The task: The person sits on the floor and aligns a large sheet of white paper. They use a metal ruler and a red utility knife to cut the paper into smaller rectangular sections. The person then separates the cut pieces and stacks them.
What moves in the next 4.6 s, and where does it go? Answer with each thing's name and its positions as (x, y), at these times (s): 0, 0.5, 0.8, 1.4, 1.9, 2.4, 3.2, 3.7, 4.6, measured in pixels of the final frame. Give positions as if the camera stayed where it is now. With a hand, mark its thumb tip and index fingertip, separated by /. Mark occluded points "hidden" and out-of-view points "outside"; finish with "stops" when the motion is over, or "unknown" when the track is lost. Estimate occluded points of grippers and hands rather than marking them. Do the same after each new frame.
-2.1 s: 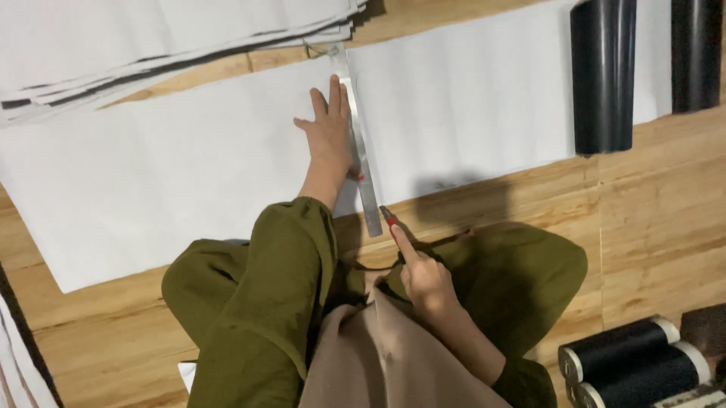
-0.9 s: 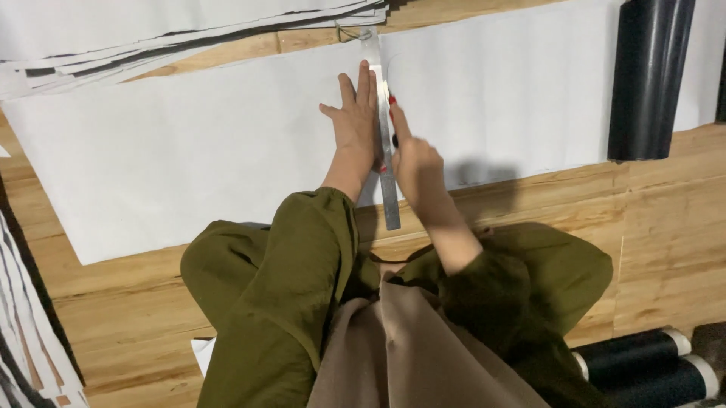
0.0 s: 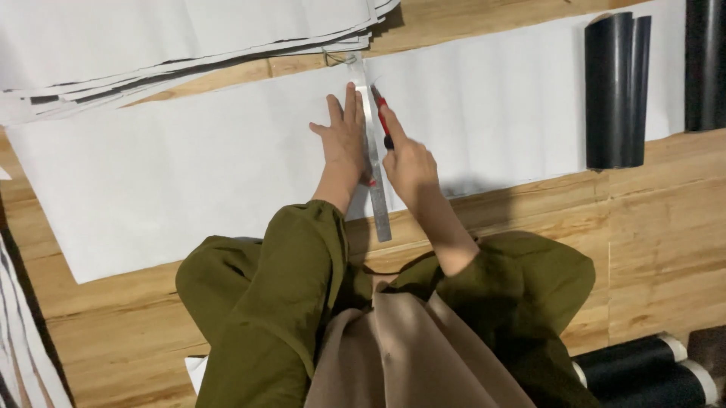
red utility knife: (382, 113) (372, 79) (369, 85) (371, 103) (370, 86) (369, 73) (388, 174) (373, 94) (399, 232)
left hand: (346, 165)/(357, 98) (352, 170)/(357, 96) (358, 142)/(356, 96) (361, 140)/(355, 98) (352, 143)/(356, 97) (348, 152)/(357, 96) (344, 152)/(358, 97) (348, 162)/(358, 97) (359, 160)/(357, 92)
right hand: (396, 154)/(387, 109) (382, 119)/(376, 74) (377, 130)/(372, 86) (375, 141)/(371, 97) (377, 132)/(371, 89) (376, 125)/(371, 82) (394, 216)/(390, 174) (382, 140)/(376, 97) (410, 278)/(402, 233)

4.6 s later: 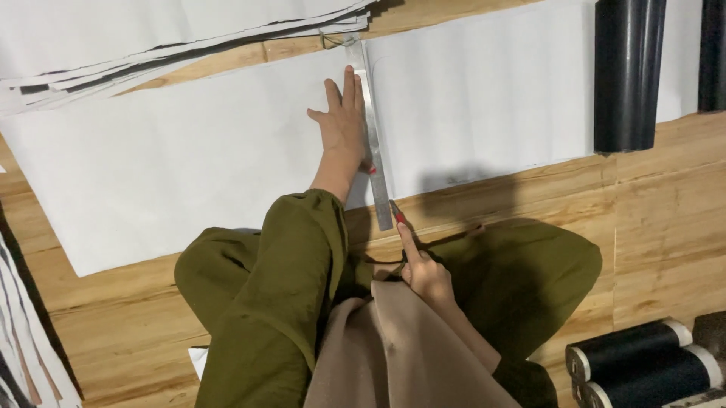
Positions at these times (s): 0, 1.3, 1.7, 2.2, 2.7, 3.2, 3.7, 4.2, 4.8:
red utility knife: (400, 222) (596, 205) (586, 208) (575, 212) stops
metal ruler: (370, 134) (366, 140) (366, 140) (366, 140) (366, 140) (366, 140) (366, 140) (360, 136) (397, 156)
white rectangular paper section: (202, 156) (202, 156) (208, 154) (185, 157) (190, 155) (195, 148) (201, 155) (197, 160) (200, 164)
left hand: (359, 149)/(356, 79) (121, 202)/(27, 206) (90, 231)/(73, 243) (45, 239)/(25, 260) (49, 236)/(35, 274) (64, 255)/(57, 262) (78, 261)/(73, 278) (76, 270)/(69, 297) (84, 272)/(81, 287)
right hand: (412, 269)/(404, 224) (595, 229)/(617, 204) (569, 190)/(585, 171) (393, 192)/(394, 157) (395, 194)/(397, 154) (395, 197)/(397, 158) (396, 196)/(406, 155) (365, 200)/(394, 189) (422, 248)/(415, 234)

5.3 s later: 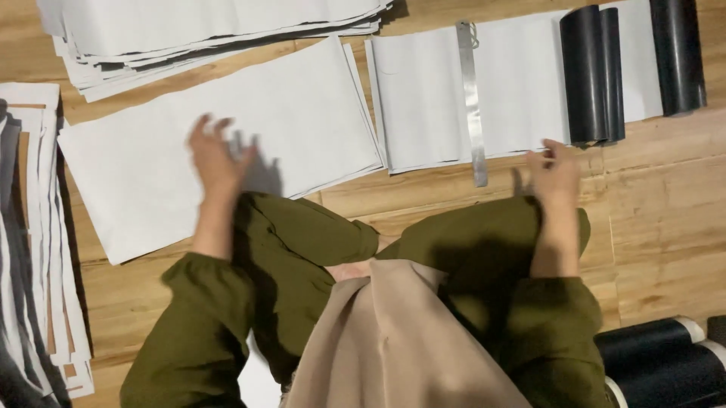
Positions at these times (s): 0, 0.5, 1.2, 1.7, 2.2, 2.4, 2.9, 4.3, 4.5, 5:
red utility knife: (561, 189) (561, 189) (561, 189) (561, 189) (561, 189) (561, 189) (605, 144) (385, 161) stops
white rectangular paper section: (223, 147) (226, 144) (240, 148) (240, 148) (225, 147) stops
left hand: (249, 144)/(226, 124) (360, 184)/(371, 159) (337, 80)/(337, 10) (263, 29)/outside (370, 182)/(369, 155) (364, 172)/(368, 160) (369, 167)/(369, 170) stops
right hand: (531, 154)/(546, 142) (579, 216)/(579, 217) (578, 85)/(642, 21) outside (567, 197)/(584, 194) (566, 208)/(580, 205) (590, 163)/(579, 170) (384, 195)/(384, 162) stops

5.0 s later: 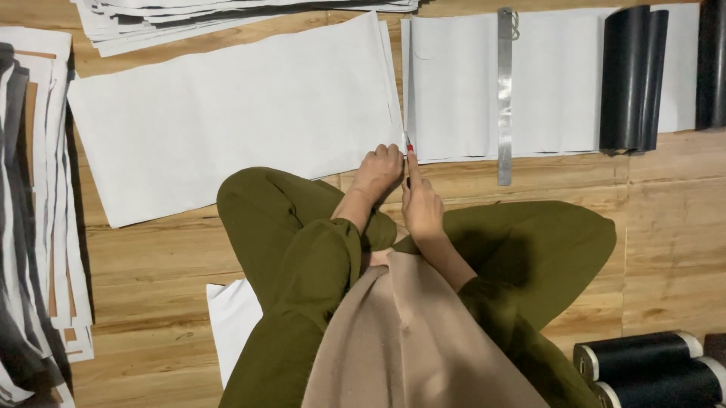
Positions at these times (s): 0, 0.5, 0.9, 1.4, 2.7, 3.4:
red utility knife: (411, 153) (408, 156) (410, 163) (411, 178) (411, 163) (449, 190)
right hand: (406, 186)/(411, 154) (405, 189)/(410, 156) (407, 197)/(411, 163) (407, 213)/(411, 178) (408, 198)/(411, 164) (462, 196)/(462, 183)

